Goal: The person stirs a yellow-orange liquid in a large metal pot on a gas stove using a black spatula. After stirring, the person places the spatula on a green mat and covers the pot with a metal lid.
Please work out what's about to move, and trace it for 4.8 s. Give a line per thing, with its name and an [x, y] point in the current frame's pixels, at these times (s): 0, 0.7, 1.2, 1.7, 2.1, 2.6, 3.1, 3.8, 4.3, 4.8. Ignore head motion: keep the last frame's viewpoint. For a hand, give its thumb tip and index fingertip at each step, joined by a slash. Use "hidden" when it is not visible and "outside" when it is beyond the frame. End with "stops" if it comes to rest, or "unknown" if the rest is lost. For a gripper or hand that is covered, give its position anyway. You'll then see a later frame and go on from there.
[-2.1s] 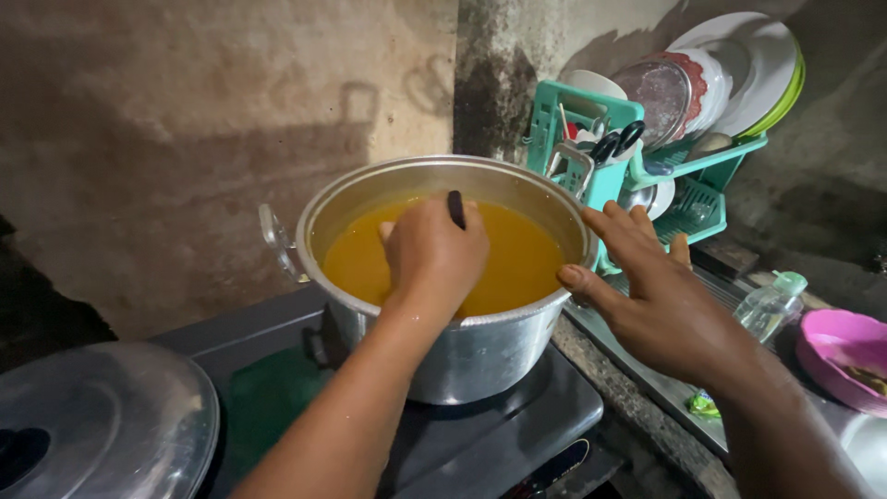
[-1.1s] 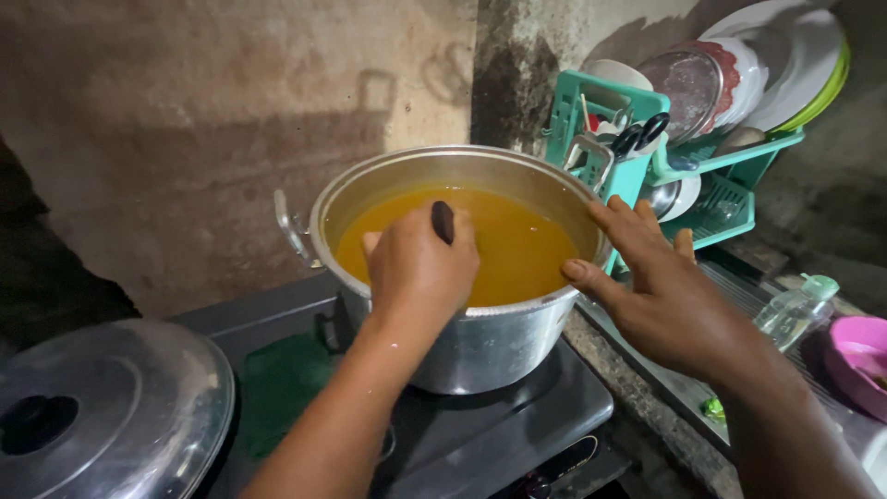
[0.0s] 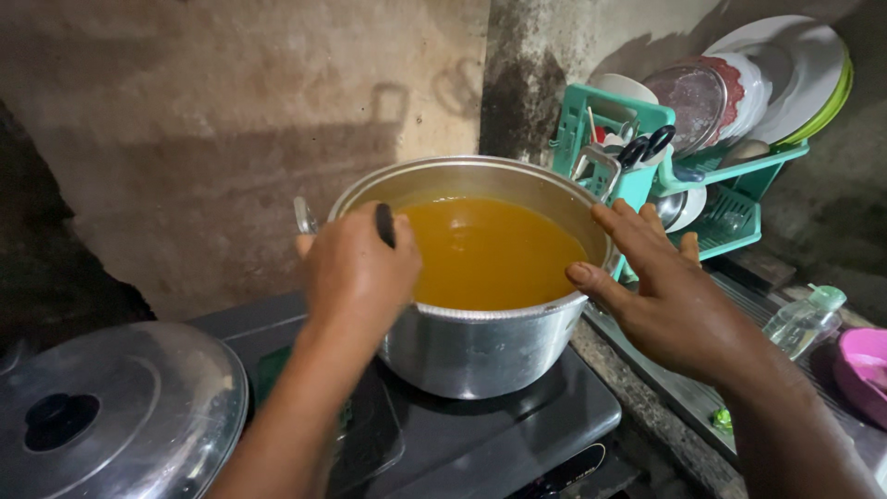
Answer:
black spatula: [385, 227] [478, 238] [506, 244] [474, 243] [391, 246] [366, 245] [361, 244] [429, 235] [465, 236] [458, 249]
left hand: [402, 219]/[396, 231] [497, 229]/[482, 241] [533, 234]/[526, 252] [501, 231]/[489, 247] [420, 233]/[413, 242] [390, 239]/[377, 259] [385, 241]/[368, 261] [460, 231]/[439, 242] [500, 226]/[485, 250] [489, 240]/[470, 260]
right hand: [572, 274]/[592, 202] [576, 281]/[596, 209] [582, 282]/[605, 212] [581, 282]/[603, 213] [577, 284]/[596, 211] [577, 286]/[593, 213] stops

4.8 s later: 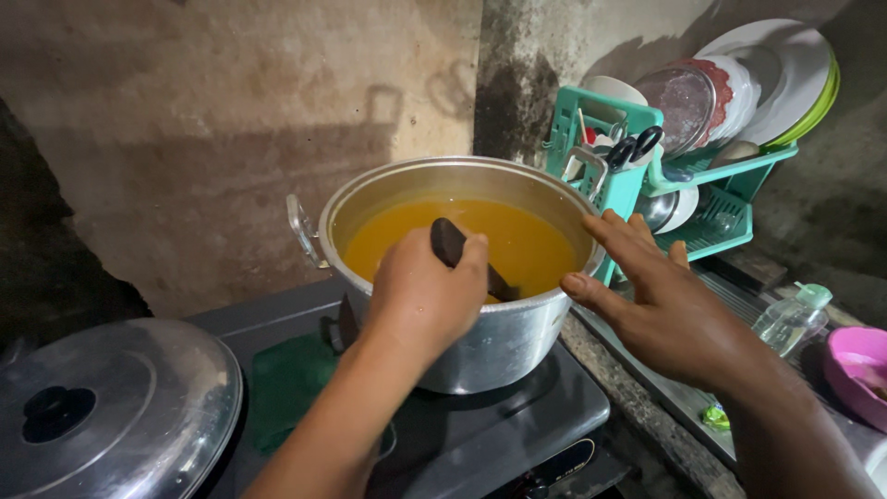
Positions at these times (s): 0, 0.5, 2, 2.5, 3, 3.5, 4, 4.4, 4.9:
black spatula: [450, 245] [383, 236] [438, 232] [501, 234] [502, 236] [430, 238] [391, 236] [391, 234] [442, 226]
left hand: [480, 236]/[463, 257] [411, 230]/[393, 247] [456, 221]/[448, 233] [523, 219]/[511, 242] [525, 222]/[510, 248] [452, 226]/[442, 236] [407, 229]/[398, 240] [406, 225]/[395, 234] [456, 216]/[444, 221]
right hand: [565, 286]/[581, 213] [564, 285]/[581, 213] [570, 283]/[586, 216] [580, 281]/[595, 212] [585, 283]/[599, 216] [575, 280]/[591, 214] [569, 282]/[586, 211] stops

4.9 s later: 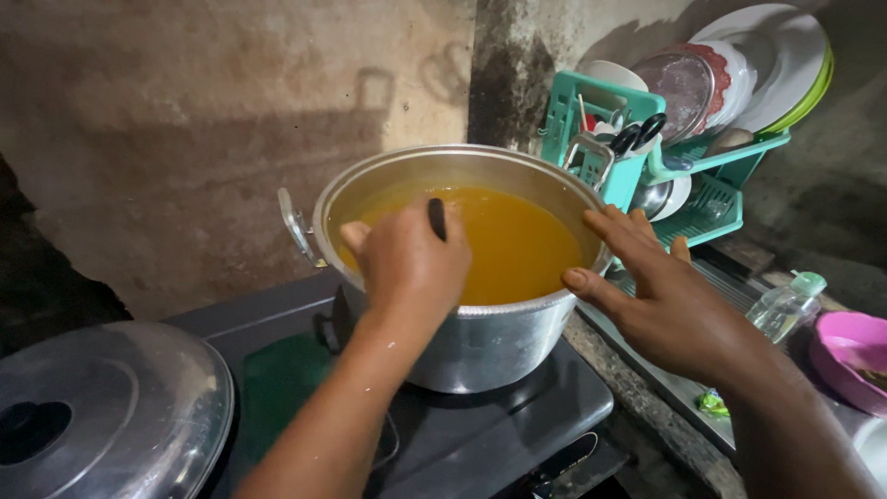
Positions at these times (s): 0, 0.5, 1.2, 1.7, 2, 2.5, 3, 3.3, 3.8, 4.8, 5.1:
black spatula: [437, 220] [509, 221] [495, 233] [426, 219] [394, 223] [387, 222] [460, 246] [481, 247] [488, 251] [364, 267] [367, 264]
left hand: [452, 209]/[439, 215] [525, 211]/[516, 221] [512, 224]/[497, 236] [443, 211]/[432, 216] [407, 216]/[396, 225] [403, 216]/[392, 226] [481, 238]/[462, 250] [509, 238]/[491, 255] [519, 241]/[514, 262] [398, 257]/[395, 266] [390, 255]/[375, 268]
right hand: [567, 279]/[583, 209] [581, 277]/[598, 207] [578, 278]/[595, 208] [574, 280]/[588, 209] [567, 284]/[583, 209] [560, 288]/[574, 216] [561, 289]/[573, 217] [562, 289]/[577, 216] [567, 287]/[581, 216] [610, 280]/[625, 213] [593, 302]/[603, 210]

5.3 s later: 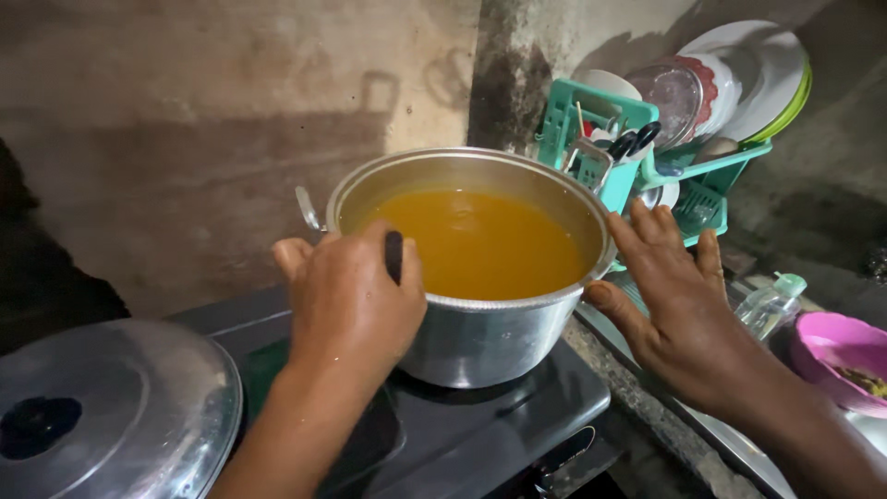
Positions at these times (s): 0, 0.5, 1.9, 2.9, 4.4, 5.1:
black spatula: [394, 258] [412, 240] [484, 239] [426, 226] [462, 212] [481, 216]
left hand: [411, 247]/[392, 244] [428, 234]/[409, 235] [514, 225]/[508, 244] [448, 220]/[431, 236] [488, 209]/[467, 221] [510, 209]/[500, 228]
right hand: [596, 294]/[612, 210] [596, 288]/[609, 216] [598, 252]/[593, 194] [596, 253]/[597, 195] [606, 255]/[602, 198] [601, 257]/[602, 202]

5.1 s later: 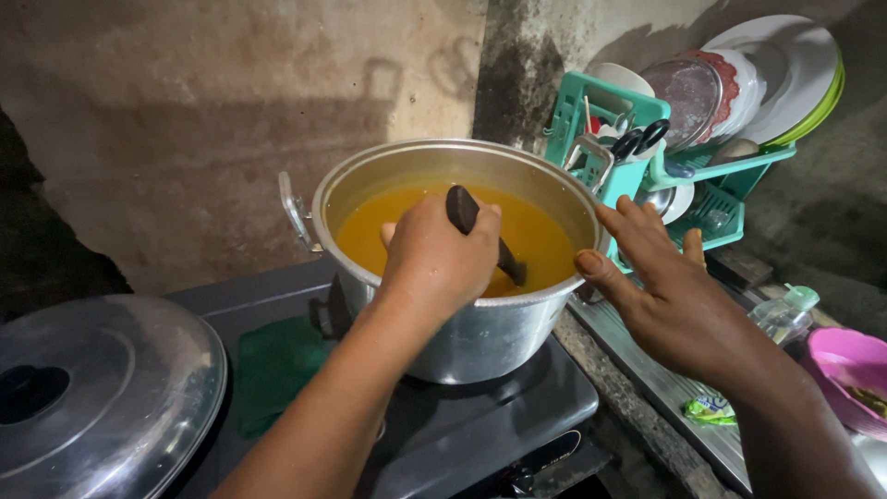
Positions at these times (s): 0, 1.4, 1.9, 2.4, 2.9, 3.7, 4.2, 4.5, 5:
black spatula: [466, 213] [396, 222] [394, 220] [439, 219] [446, 217] [436, 225] [408, 224] [402, 230] [395, 222]
left hand: [494, 207]/[485, 227] [412, 215]/[391, 212] [411, 211]/[396, 209] [464, 213]/[448, 227] [475, 208]/[467, 231] [462, 221]/[448, 239] [430, 219]/[411, 231] [419, 223]/[399, 223] [413, 217]/[394, 212]

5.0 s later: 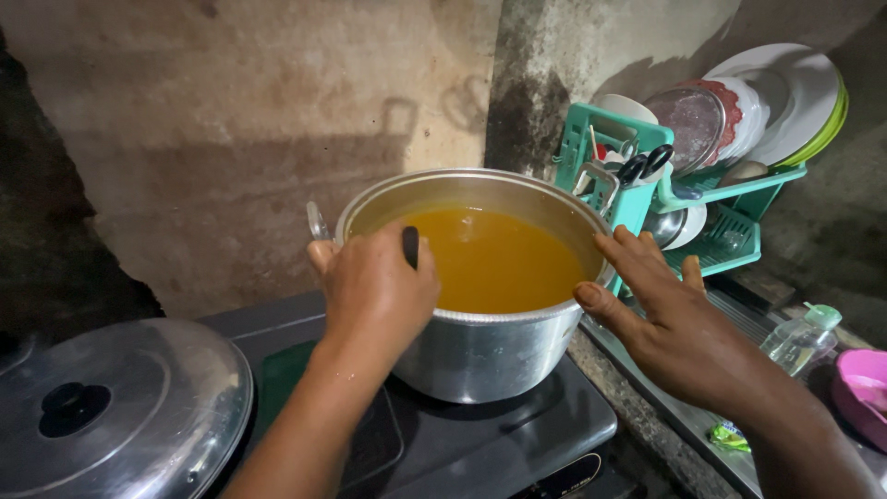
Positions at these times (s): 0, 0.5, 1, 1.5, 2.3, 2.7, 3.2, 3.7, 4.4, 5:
black spatula: [410, 248] [450, 245] [467, 246] [469, 247] [419, 253] [395, 256] [412, 260] [453, 260] [491, 261] [471, 269]
left hand: [427, 243]/[409, 239] [471, 241]/[460, 252] [494, 238]/[487, 256] [496, 240]/[489, 258] [442, 248]/[429, 257] [413, 250]/[400, 258] [427, 254]/[407, 253] [469, 251]/[459, 254] [518, 250]/[514, 260] [495, 261]/[492, 271]
right hand: [584, 294]/[593, 232] [591, 293]/[599, 231] [596, 293]/[603, 232] [594, 294]/[606, 236] [581, 293]/[590, 232] [571, 296]/[582, 234] [580, 298]/[589, 236] [588, 300]/[594, 236] [602, 303]/[611, 239] [597, 302]/[600, 239]

